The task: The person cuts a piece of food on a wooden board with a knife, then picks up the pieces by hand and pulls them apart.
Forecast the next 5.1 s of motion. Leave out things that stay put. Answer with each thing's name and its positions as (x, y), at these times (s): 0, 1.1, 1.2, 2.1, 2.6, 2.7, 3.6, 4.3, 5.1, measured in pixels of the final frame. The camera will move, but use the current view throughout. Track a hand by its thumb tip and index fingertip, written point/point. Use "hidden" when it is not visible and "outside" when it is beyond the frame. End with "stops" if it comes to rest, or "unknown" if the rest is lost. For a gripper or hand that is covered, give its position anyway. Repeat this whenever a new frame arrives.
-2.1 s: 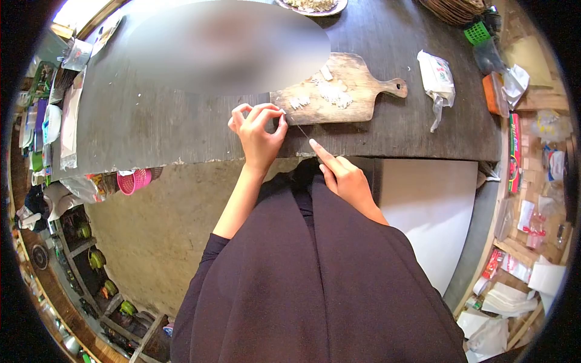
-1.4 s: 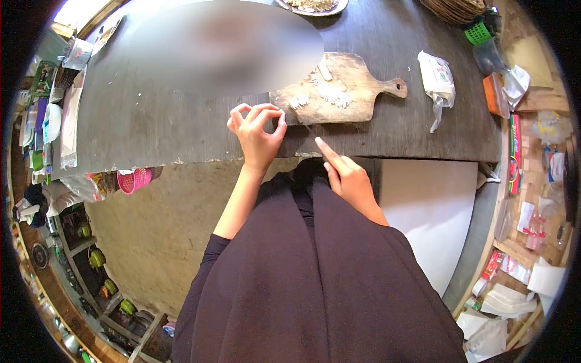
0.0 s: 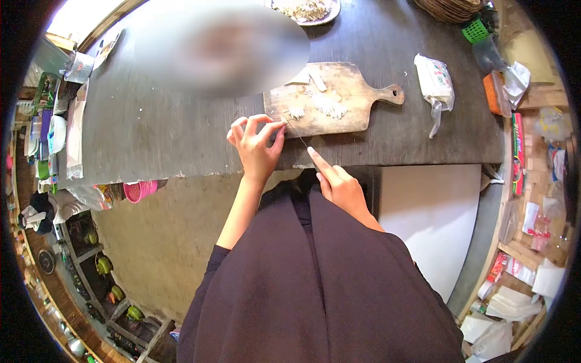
kitchen knife with dark handle: (309, 149) (303, 149) (303, 147) (305, 152) (307, 152) (305, 147) (317, 148) (307, 146) (360, 122)
left hand: (281, 130)/(281, 126) (281, 131)/(279, 127) (280, 131)/(278, 127) (280, 131)/(278, 127) (281, 131)/(278, 128) (280, 131)/(276, 127) (282, 134)/(284, 124) (261, 125)/(264, 115) (306, 89)/(312, 75)
right hand: (317, 176)/(311, 149) (312, 176)/(304, 149) (310, 176)/(304, 148) (313, 179)/(307, 153) (315, 180)/(308, 153) (314, 174)/(307, 147) (329, 173)/(324, 146) (322, 170)/(310, 143) (369, 148)/(365, 121)

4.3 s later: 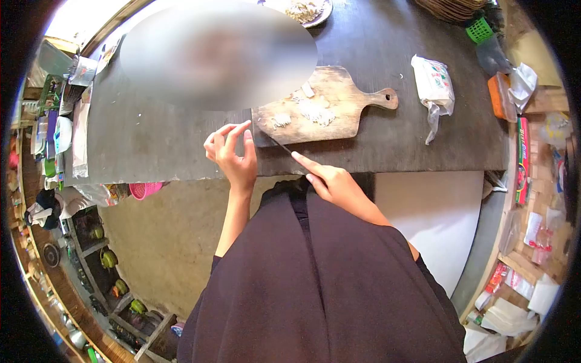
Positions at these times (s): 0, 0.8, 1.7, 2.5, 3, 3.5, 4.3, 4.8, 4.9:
kitchen knife with dark handle: (292, 153) (345, 130) (349, 99) stops
pale food strip: hidden (299, 80) (320, 70) (338, 96) (331, 107) (301, 136) (226, 234) (212, 273) (211, 276)
left hand: (246, 133)/(248, 124) (292, 95)/(297, 82) (307, 74)/(307, 71) (314, 114)/(321, 106) (315, 122)/(323, 113) (293, 146)/(290, 138) (222, 240)/(216, 235) (212, 271)/(203, 271) (211, 272)/(201, 272)
right hand: (306, 178)/(294, 151) (354, 156)/(350, 128) (359, 121)/(363, 90) (338, 103)/(341, 96) (330, 113)/(332, 107) (304, 139)/(308, 132) (231, 240)/(228, 238) (214, 274)/(211, 276) (212, 277)/(210, 277)

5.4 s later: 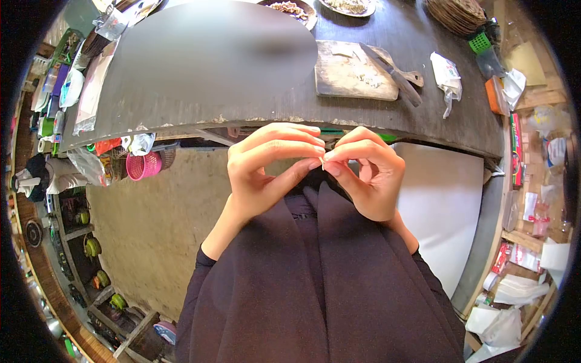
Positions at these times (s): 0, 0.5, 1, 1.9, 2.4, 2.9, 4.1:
kitchen knife with dark handle: (392, 72) (392, 72) (392, 72) (392, 72) (392, 72) (397, 69) (368, 96)
pale food strip: (323, 161) (350, 139) (373, 101) (345, 80) stops
left hand: (315, 163)/(316, 149) (337, 142)/(342, 129) (367, 113)/(370, 101) (339, 90)/(334, 86) (344, 90)/(346, 77) stops
right hand: (321, 165)/(328, 157) (342, 145)/(351, 132) (373, 104)/(379, 98) (353, 78)/(355, 75) (363, 76)/(365, 68) (401, 82)/(402, 66) (382, 122)/(374, 93)

